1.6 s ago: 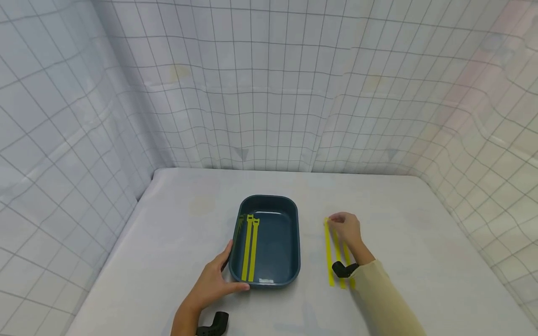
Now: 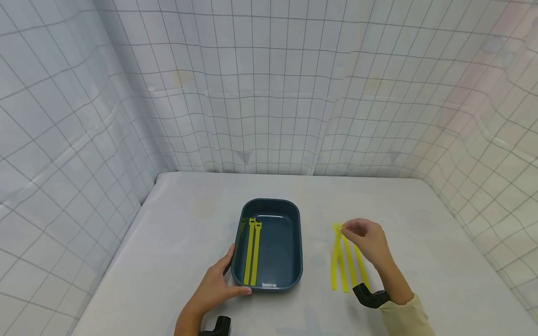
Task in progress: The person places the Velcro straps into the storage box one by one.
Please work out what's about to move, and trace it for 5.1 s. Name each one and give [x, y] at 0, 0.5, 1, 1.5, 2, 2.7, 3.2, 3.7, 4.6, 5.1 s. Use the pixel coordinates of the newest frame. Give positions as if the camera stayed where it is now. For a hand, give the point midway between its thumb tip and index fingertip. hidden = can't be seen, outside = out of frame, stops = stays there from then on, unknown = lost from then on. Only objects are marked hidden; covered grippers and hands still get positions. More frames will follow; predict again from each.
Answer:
yellow Velcro strap: [335, 257] [337, 258] [339, 260] [342, 261] [345, 259] [344, 238] [327, 237] [311, 239] [284, 250] [275, 255]
right hand: [333, 229] [337, 233] [340, 237] [343, 240] [350, 237] [357, 221] [341, 218] [323, 218] [288, 226] [278, 232]

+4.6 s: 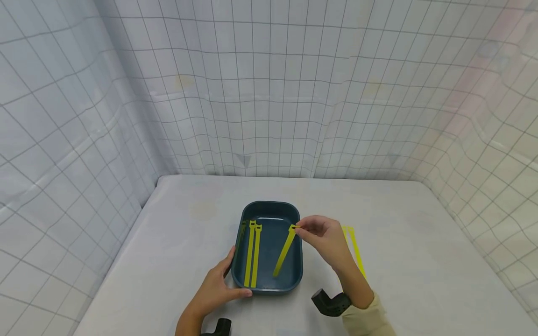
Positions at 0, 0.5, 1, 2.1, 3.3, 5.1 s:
yellow Velcro strap: [284, 251] [276, 256] [271, 259] [268, 255] stops
right hand: [288, 227] [278, 233] [274, 234] [270, 226] [270, 224] [266, 221]

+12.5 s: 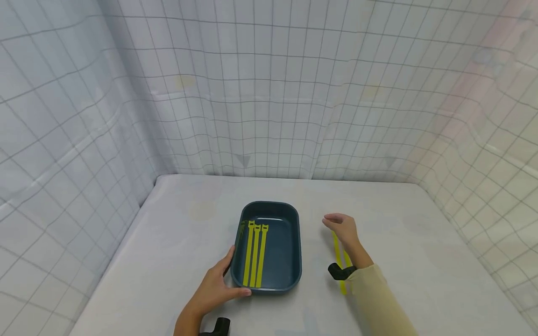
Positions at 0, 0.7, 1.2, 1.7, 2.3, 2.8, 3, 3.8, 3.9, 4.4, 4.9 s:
right hand: [315, 219] [326, 224] [326, 228] [325, 228] [325, 229] [327, 228] [327, 228] [327, 228] stops

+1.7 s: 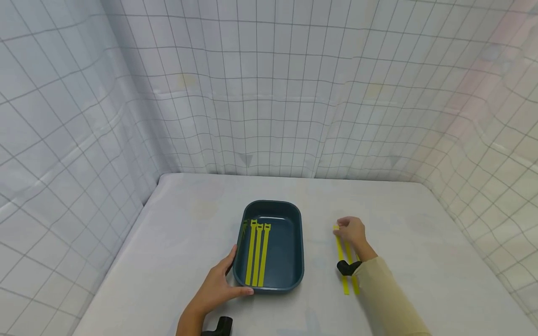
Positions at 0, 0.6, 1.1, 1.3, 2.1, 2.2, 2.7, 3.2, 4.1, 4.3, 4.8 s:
right hand: [328, 227] [327, 229] [330, 227] [329, 227] [329, 227] [329, 227] [331, 226] [332, 224] [337, 219] [339, 219] [341, 220]

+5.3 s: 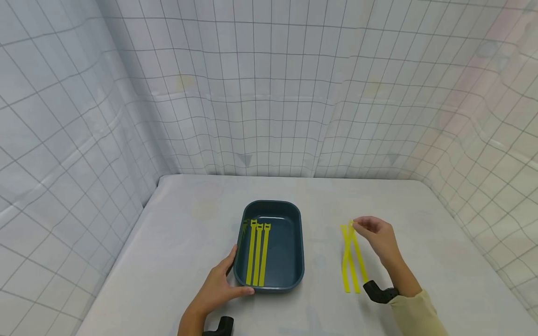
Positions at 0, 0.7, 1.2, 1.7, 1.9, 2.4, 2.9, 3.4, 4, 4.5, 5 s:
yellow Velcro strap: [346, 256] [351, 259] [355, 262] [351, 249] [347, 243] [331, 237] [311, 238] [295, 241] [286, 250] [280, 252] [275, 252]
right hand: [346, 224] [352, 230] [357, 234] [359, 221] [357, 215] [342, 207] [322, 206] [303, 211] [290, 219] [283, 222] [277, 221]

